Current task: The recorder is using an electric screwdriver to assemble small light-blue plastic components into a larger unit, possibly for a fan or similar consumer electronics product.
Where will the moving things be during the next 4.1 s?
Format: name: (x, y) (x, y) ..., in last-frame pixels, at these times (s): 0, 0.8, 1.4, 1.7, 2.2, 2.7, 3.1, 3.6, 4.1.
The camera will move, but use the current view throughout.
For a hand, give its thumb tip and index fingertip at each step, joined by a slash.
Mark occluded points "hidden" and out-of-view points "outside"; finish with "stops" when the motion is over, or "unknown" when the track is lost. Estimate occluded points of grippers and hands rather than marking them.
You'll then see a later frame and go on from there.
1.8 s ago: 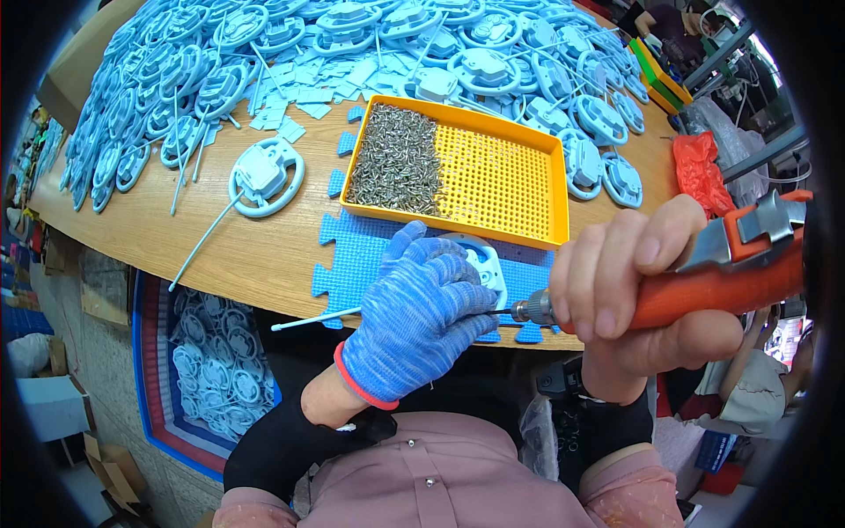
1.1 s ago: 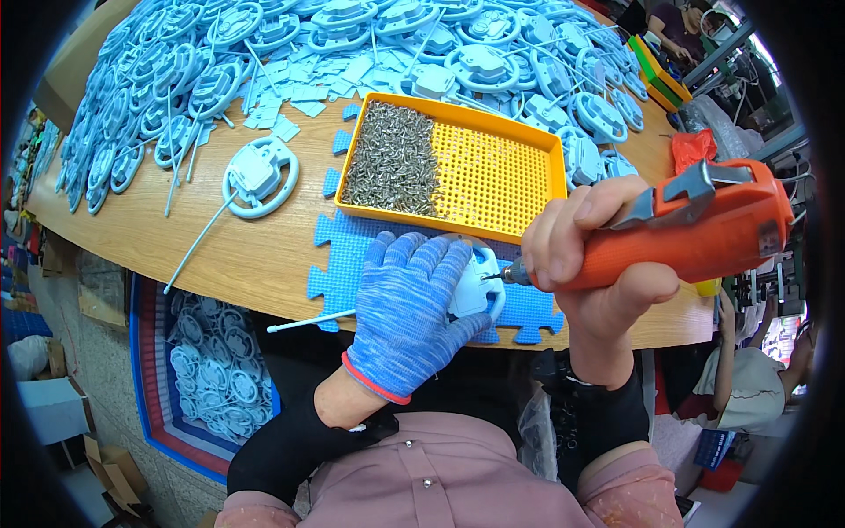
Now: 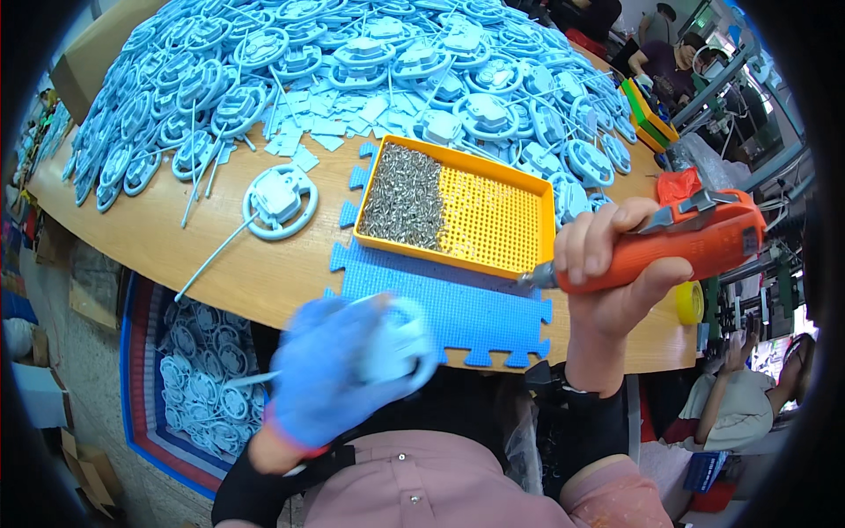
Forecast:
orange electric screwdriver: (660, 248) (586, 180) (595, 236) (569, 245) (557, 213) (634, 178) (611, 169) (593, 171) (593, 180)
light-blue toy steering wheel: (280, 201) (292, 209) (412, 301) (408, 307) (413, 303) hidden hidden hidden hidden
light-blue toy steering wheel: (487, 115) (487, 115) (487, 115) (487, 115) (487, 115) (487, 115) (488, 125) (379, 105) (337, 290)
left hand: (408, 376)/(387, 298) (286, 238)/(266, 168) (431, 335)/(418, 241) (433, 334)/(417, 246) (434, 329)/(423, 248) (359, 230)/(385, 145) (494, 142)/(522, 110) (399, 107)/(431, 92) (374, 318)/(346, 248)
right hand: (692, 285)/(622, 211) (589, 192)/(547, 170) (653, 285)/(540, 208) (610, 295)/(506, 226) (538, 266)/(478, 218) (637, 194)/(592, 161) (630, 205)/(560, 169) (601, 206)/(542, 179) (584, 203)/(539, 173)

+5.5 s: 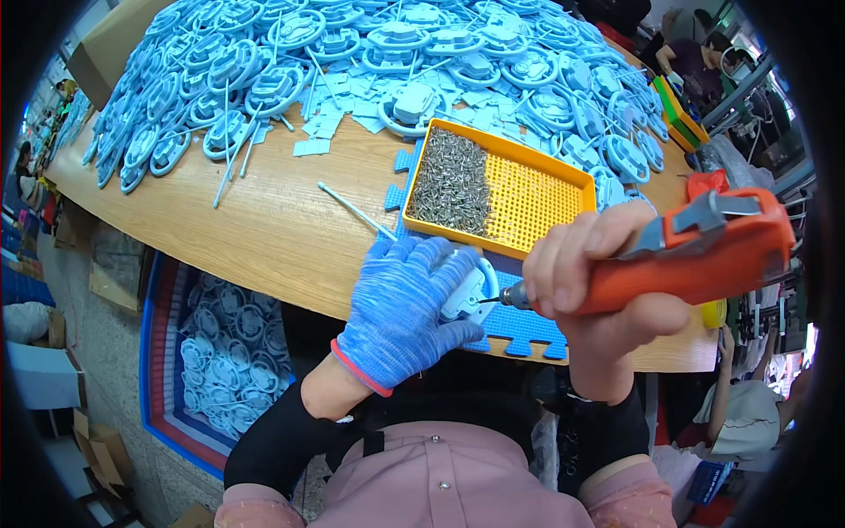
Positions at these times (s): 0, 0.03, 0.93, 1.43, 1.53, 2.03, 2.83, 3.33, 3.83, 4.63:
orange electric screwdriver: (667, 264) (658, 262) (621, 235) (660, 175) (653, 176) (636, 166) (651, 245) (574, 221) (549, 217) (749, 238)
light-blue toy steering wheel: (413, 107) (413, 107) (413, 107) (413, 107) (413, 107) (405, 110) (453, 291) (452, 299) (453, 302) (221, 362)
left hand: (476, 317)/(469, 257) (475, 320)/(466, 256) (461, 328)/(452, 273) (365, 166)/(385, 103) (399, 132)/(420, 83) (408, 118)/(441, 73) (467, 317)/(469, 223) (474, 321)/(469, 234) (473, 317)/(471, 235) (255, 379)/(213, 288)
right hand: (705, 331)/(598, 241) (698, 331)/(592, 241) (623, 301)/(545, 229) (674, 199)/(615, 159) (668, 204)/(610, 162) (655, 186)/(591, 164) (732, 315)/(636, 220) (591, 297)/(488, 206) (561, 316)/(479, 216) (739, 251)/(705, 205)

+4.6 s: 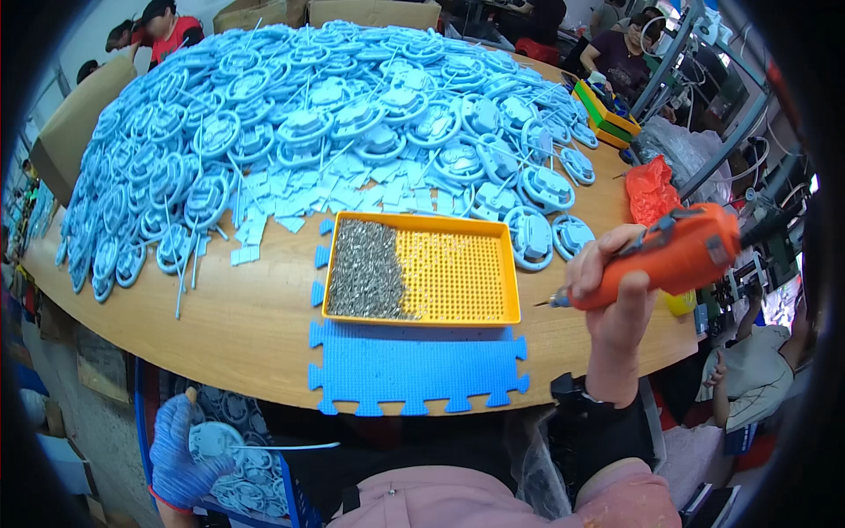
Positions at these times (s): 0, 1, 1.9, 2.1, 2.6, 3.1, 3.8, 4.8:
orange electric screwdriver: (657, 261) (686, 249) (635, 229) (583, 247) (556, 249) (587, 265) (381, 344) (642, 248)
light-blue toy steering wheel: hidden hidden (365, 190) (343, 194) (329, 263) (377, 364) (372, 372) (217, 405)
light-blue toy steering wheel: hidden (524, 177) (528, 222) stops
left hand: (240, 457)/(193, 390) (496, 206)/(499, 172) (379, 205)/(404, 159) (365, 215)/(373, 164) (337, 307)/(350, 227) (403, 408)/(402, 344) (388, 387)/(351, 321) (233, 424)/(182, 372)
right hand: (639, 285)/(604, 240) (673, 252)/(664, 237) (632, 251)/(581, 219) (566, 283)/(516, 249) (563, 290)/(507, 256) (628, 291)/(554, 243) (386, 405)/(347, 322) (657, 262)/(604, 224)

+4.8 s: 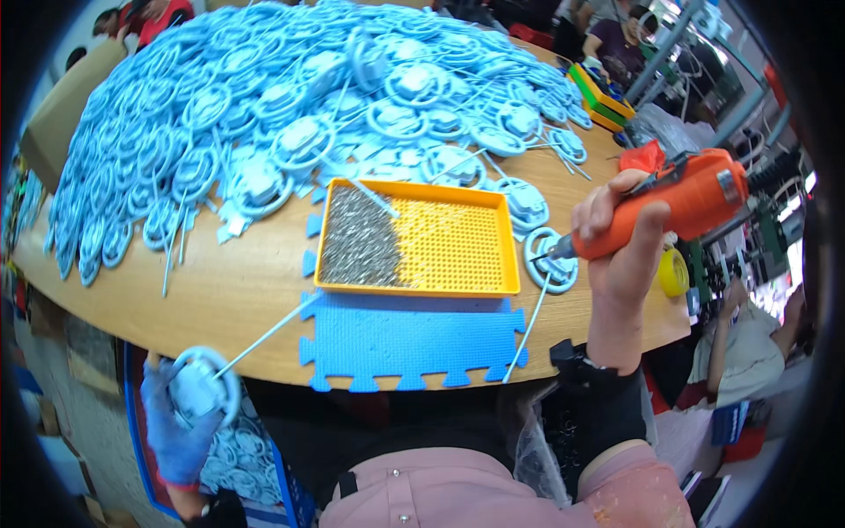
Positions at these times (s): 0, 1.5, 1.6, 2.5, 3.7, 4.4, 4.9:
orange electric screwdriver: (654, 209) (650, 205) (593, 210) (510, 199) (550, 230) (515, 187) (506, 186)
light-blue toy steering wheel: hidden (413, 45) (329, 322) (391, 344) (357, 338) (255, 323) (255, 323)
left hand: (219, 408)/(163, 353) (392, 88)/(440, 6) (329, 315)/(334, 253) (404, 368)/(374, 307) (367, 362)/(338, 292) (294, 176)/(291, 123) (315, 163)/(326, 106)
right hand: (671, 221)/(612, 184) (668, 220)/(612, 184) (595, 234)/(533, 199) (511, 218)/(472, 192) (578, 259)/(492, 216) (519, 206)/(463, 192) (503, 216)/(457, 197)

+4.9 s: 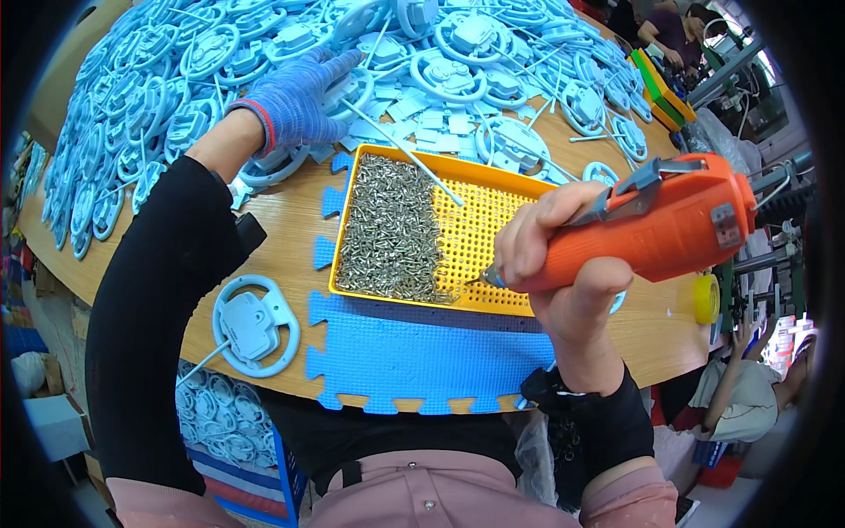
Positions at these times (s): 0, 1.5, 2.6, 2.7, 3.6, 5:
orange electric screwdriver: (634, 231) (384, 340) (709, 282) (704, 261) (629, 219) (642, 421)
light-blue toy steering wheel: (333, 90) (371, 370) hidden hidden hidden hidden
light-blue toy steering wheel: (273, 161) (273, 161) (273, 161) (273, 161) (258, 341) (446, 365)
left hand: (340, 120)/(359, 51) (408, 383)/(374, 307) (238, 387)/(220, 317) (218, 364)/(202, 290) (269, 350)/(234, 272) (470, 383)/(460, 322)
right hand: (636, 292)/(548, 213) (293, 440)/(322, 290) (733, 323)/(669, 242) (726, 298)/(658, 223) (636, 257)/(555, 198) (588, 512)/(537, 383)

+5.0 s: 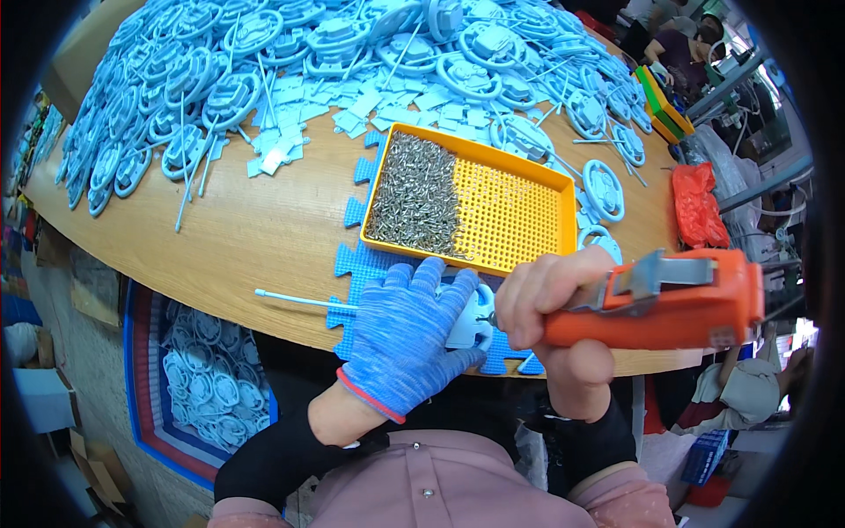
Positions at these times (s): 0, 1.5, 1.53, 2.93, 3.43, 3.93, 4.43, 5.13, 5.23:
orange electric screwdriver: (640, 306) (728, 295) (727, 297) (609, 163) (600, 165) (603, 256) (588, 247) (621, 177) (613, 173)
light-blue toy steering wheel: (599, 247) (599, 247) (599, 247) (368, 304) (387, 310) (423, 309) (425, 309) hidden hidden
light-blue toy steering wheel: (602, 190) (595, 183) (598, 186) (270, 255) (270, 255) (270, 255) (270, 255) (276, 251) (276, 247)
left hand: (477, 340)/(471, 277) (562, 193)/(560, 182) (568, 193)/(565, 183) (307, 353)/(293, 330) (410, 342)/(378, 261) (450, 333)/(417, 256) (451, 335)/(423, 261) (311, 312)/(272, 228) (299, 287)/(271, 215)
right hand: (613, 395)/(546, 291) (718, 300)/(717, 270) (718, 301)/(716, 270) (599, 165)/(556, 146) (609, 175)/(556, 148) (638, 326)/(517, 230) (571, 332)/(488, 242) (623, 194)/(556, 158) (612, 191)/(548, 159)

